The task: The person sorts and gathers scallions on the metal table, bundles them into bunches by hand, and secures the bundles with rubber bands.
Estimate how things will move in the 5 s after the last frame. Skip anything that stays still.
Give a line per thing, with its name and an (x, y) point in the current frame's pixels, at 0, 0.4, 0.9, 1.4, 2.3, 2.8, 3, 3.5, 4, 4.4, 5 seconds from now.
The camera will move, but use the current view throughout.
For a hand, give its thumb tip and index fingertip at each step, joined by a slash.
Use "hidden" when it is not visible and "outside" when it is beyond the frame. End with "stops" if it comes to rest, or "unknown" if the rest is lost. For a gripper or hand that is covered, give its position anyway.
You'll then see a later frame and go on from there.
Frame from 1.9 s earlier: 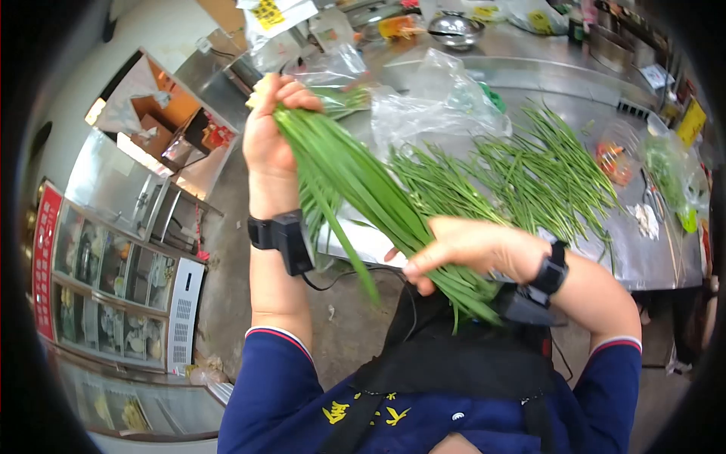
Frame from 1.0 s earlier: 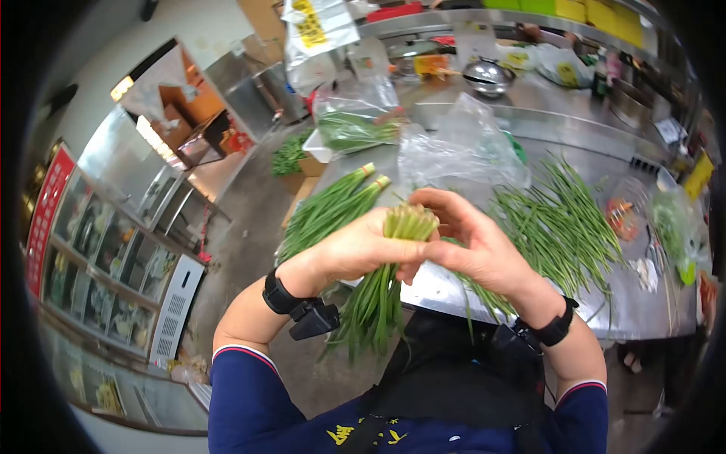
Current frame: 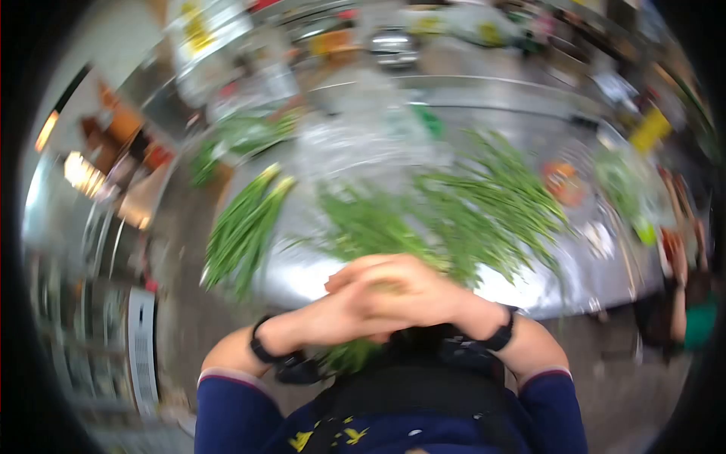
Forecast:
bunch of scallions: (361, 346) (295, 309) (358, 300) (359, 298) (340, 343) (363, 325) (365, 323) (353, 337) (352, 328) (356, 342) (345, 367)
red rubber band: hidden hidden hidden hidden hidden hidden hidden hidden (572, 149) (382, 301) (376, 322)
left hand: (401, 325)/(400, 312) (317, 272)/(313, 273) (375, 269)/(369, 271) (374, 268)/(368, 269) (351, 304)/(346, 305) (377, 294)/(372, 298) (381, 295)/(375, 299) (371, 306)/(365, 310) (368, 291)/(365, 295) (386, 308)/(386, 297) (377, 351)/(374, 353)
right hand: (358, 306)/(345, 299) (568, 175)/(564, 160) (570, 163)/(565, 160) (570, 165)/(569, 159) (586, 169)/(582, 159) (554, 169)/(558, 167) (553, 168)/(558, 167) (553, 168)/(558, 167) (571, 149)/(574, 152) (396, 306)/(401, 302) (371, 289)/(371, 281)

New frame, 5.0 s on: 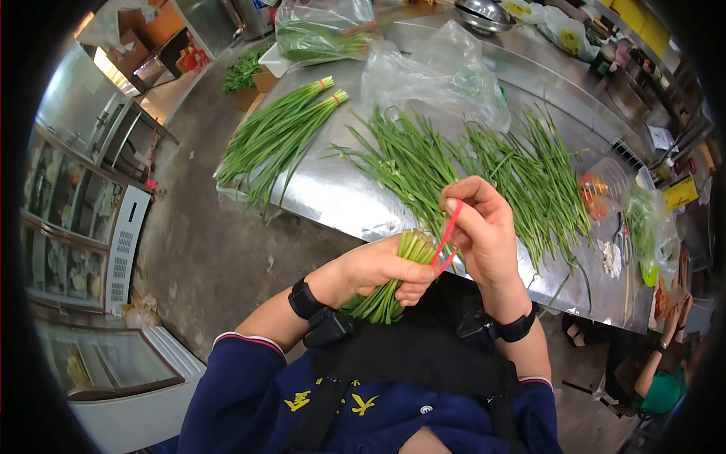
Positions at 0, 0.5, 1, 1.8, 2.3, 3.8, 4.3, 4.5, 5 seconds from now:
bunch of scallions: (391, 284) (392, 288) (376, 275) (396, 249) (387, 236) (384, 245) (374, 229) (346, 218) (325, 219)
red rubber band: (447, 236) (415, 253) (397, 238) (399, 206) (401, 183) (398, 206) (399, 186) (403, 187) (412, 196)
left hand: (437, 270)/(428, 274) (443, 285)/(436, 280) (415, 242)/(405, 212) (431, 246)/(434, 221) (415, 214)/(413, 205) (391, 230)/(393, 248) (412, 215)/(402, 214) (391, 202)/(380, 191) (380, 208)/(383, 197)
right hand: (455, 198)/(456, 190) (416, 232)/(419, 229) (415, 222)/(412, 216) (417, 196)/(417, 181) (421, 190)/(425, 177) (423, 206)/(427, 200) (452, 196)/(451, 192) (439, 196)/(442, 185) (424, 200)/(428, 197)

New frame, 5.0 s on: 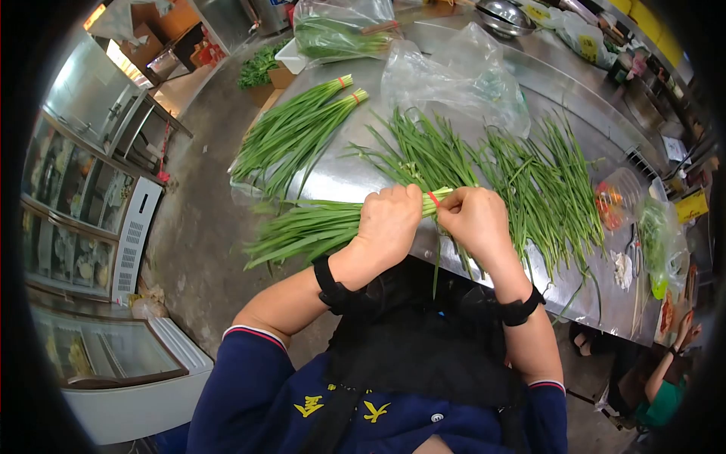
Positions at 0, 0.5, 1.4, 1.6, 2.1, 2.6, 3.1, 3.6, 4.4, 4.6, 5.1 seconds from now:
bunch of scallions: (346, 221) (346, 221) (399, 213) (349, 179) (256, 213) (225, 131) (288, 96) (288, 106) stops
red rubber band: (434, 201) (415, 188) (426, 128) (334, 105) (162, 157) (270, 96) (337, 76) stops
left hand: (401, 211)/(404, 200) (396, 200)/(392, 192) (417, 208)/(401, 156) (357, 168)/(356, 141) (184, 168)/(193, 155) (239, 114)/(241, 105) (343, 83)/(318, 70) (344, 115)/(332, 89) (369, 200)/(367, 181) (358, 220)/(355, 208) (433, 231)/(433, 200)
right hand: (446, 205)/(450, 202) (454, 198)/(456, 196) (428, 99)/(414, 107) (436, 88)/(421, 91) (497, 202)/(486, 197) (520, 230)/(517, 230) (540, 241)/(538, 240) (517, 230)/(516, 229) (534, 273)/(534, 269) (544, 290)/(544, 289) (564, 337)/(566, 333)

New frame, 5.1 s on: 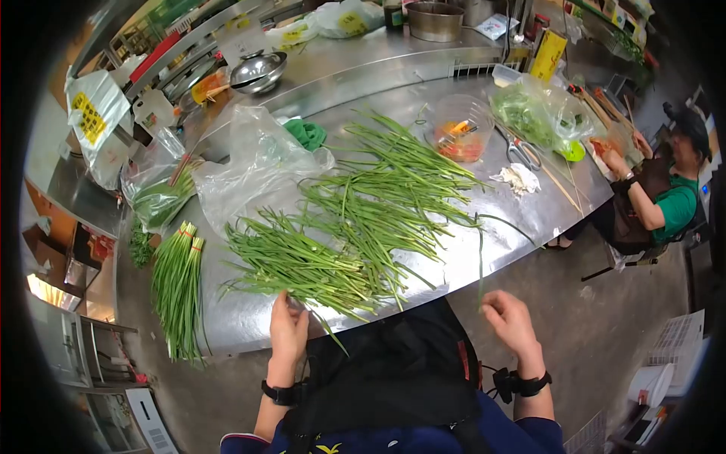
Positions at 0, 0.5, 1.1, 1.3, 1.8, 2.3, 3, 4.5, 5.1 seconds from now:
pile of loose scallions: (301, 263) (324, 231) (327, 234) (321, 243) (322, 240) (330, 230) (325, 238) stops
pile of loose scallions: (397, 193) (400, 184) (353, 190) (341, 193) (354, 203) (361, 203) (375, 200) stops
single scallion: hidden hidden hidden hidden hidden hidden (363, 162) (304, 277) (318, 280)
left hand: (304, 312)/(285, 290) (331, 269)/(306, 247) (348, 247)/(350, 213) (373, 246)/(361, 213) (356, 274)/(347, 255) (312, 275)/(305, 259) (285, 261)/(283, 252) (285, 258)/(300, 254) (282, 266)/(307, 258)
right hand: (487, 302)/(489, 296) (445, 170)/(448, 162) (389, 203)/(375, 176) (393, 199)/(365, 176) (372, 213)/(367, 199) (401, 243)/(390, 219) (428, 172)/(425, 162) (329, 283)/(322, 268) (334, 276)/(328, 263)

